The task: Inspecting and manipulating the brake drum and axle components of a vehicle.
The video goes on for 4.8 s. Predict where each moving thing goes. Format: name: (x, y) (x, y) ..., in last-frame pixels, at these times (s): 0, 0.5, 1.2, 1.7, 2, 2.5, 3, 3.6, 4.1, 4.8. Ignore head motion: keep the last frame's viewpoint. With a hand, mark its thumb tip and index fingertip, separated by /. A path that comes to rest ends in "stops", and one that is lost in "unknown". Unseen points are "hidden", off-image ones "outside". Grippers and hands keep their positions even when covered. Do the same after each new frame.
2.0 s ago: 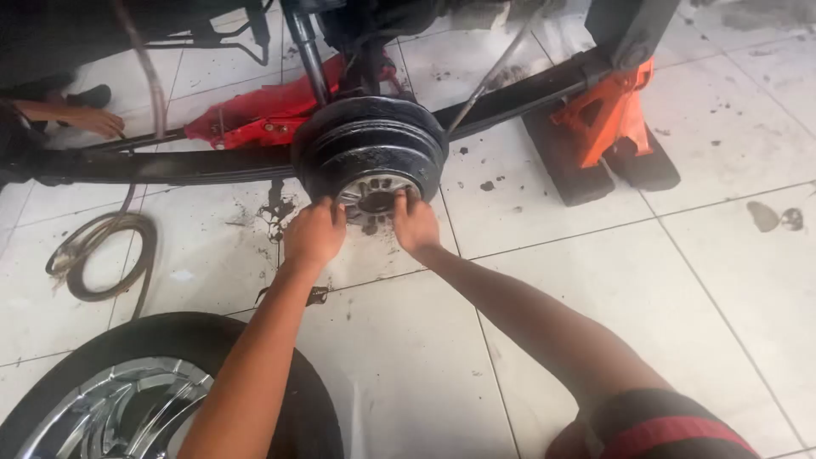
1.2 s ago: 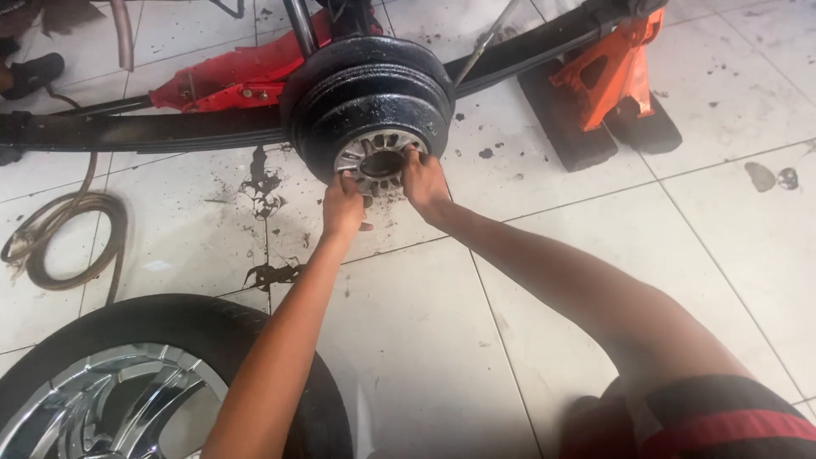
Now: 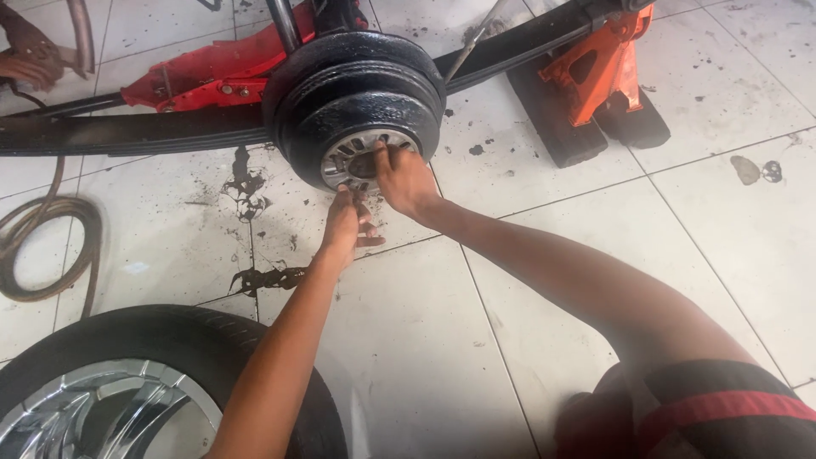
left hand: (342, 186)/(366, 200) (344, 189)/(358, 202) (295, 180)/(353, 198) (301, 189)/(349, 193) (305, 186)/(362, 210) (280, 209)/(282, 205) (281, 79)/(270, 64) (288, 68)/(275, 53) (294, 72)/(281, 42) (351, 127)/(311, 46)
right hand: (379, 143)/(384, 164) (366, 155)/(380, 158) (354, 162)/(412, 75) (363, 156)/(425, 68) (366, 154)/(427, 70) (375, 148)/(427, 73) (358, 47)/(377, 7) (365, 30)/(377, 31) (367, 35)/(365, 2) (373, 128)/(369, 11)

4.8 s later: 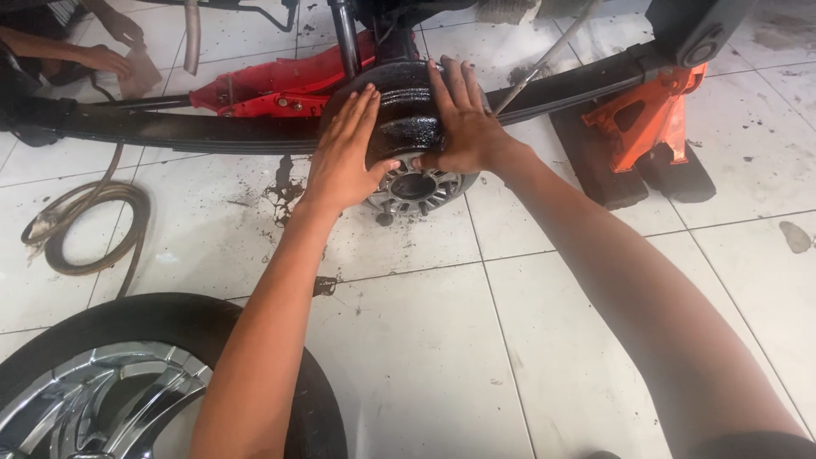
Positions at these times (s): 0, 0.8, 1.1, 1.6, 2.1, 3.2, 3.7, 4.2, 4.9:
left hand: (397, 166)/(372, 87) (374, 177)/(361, 102) (370, 212)/(332, 137) (391, 204)/(333, 136) (387, 212)/(336, 135) (375, 206)/(330, 135) (348, 207)/(327, 146) unknown
right hand: (418, 170)/(433, 60) (445, 189)/(428, 77) (444, 189)/(429, 76) (444, 192)/(429, 78) (444, 192)/(433, 80) (448, 189)/(428, 78) (414, 159)/(413, 67) (408, 158)/(400, 71) (449, 179)/(436, 88)

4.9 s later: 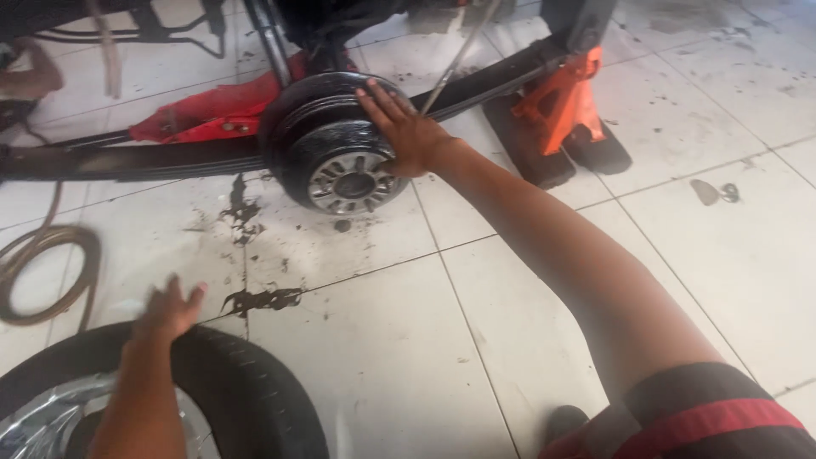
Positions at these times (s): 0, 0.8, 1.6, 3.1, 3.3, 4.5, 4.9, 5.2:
left hand: (204, 281)/(168, 267) (242, 290)/(228, 293) (248, 292)/(233, 291) (246, 298)/(232, 299) (247, 300)/(234, 299) (228, 306)/(233, 288) (235, 309)/(235, 294) (233, 306)/(236, 298)
right hand: (386, 171)/(359, 89) (388, 174)/(371, 95) (387, 180)/(374, 96) (391, 180)/(373, 99) (391, 183)/(374, 100) (383, 187)/(374, 103) stops

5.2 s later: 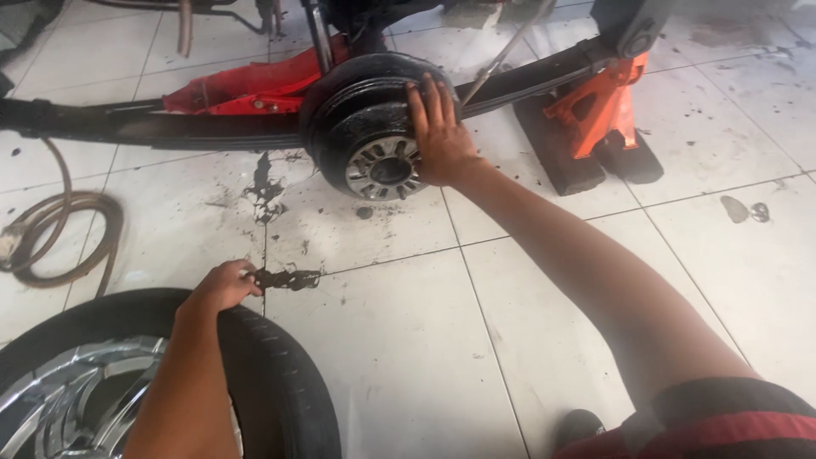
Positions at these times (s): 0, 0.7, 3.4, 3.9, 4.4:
left hand: (251, 280)/(254, 273) (241, 261)/(235, 252) unknown
right hand: (417, 168)/(415, 81) (413, 138)/(423, 78) outside (276, 5)/outside (375, 51)/(336, 5)

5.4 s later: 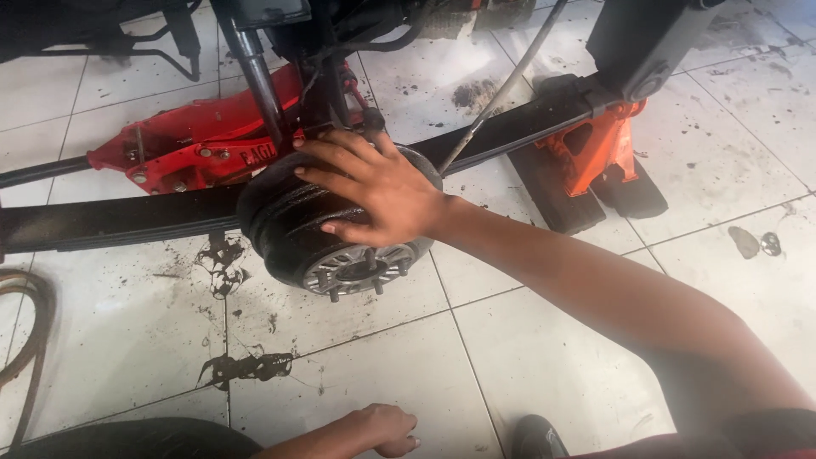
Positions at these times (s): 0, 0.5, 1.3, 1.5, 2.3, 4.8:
left hand: (415, 446)/(399, 435) (411, 441)/(398, 431) (399, 440)/(387, 429) stops
right hand: (332, 227)/(302, 169) (409, 98)/(413, 66) (488, 110)/(480, 111) (485, 113)/(477, 114) (474, 118)/(473, 129) (451, 123)/(466, 139)

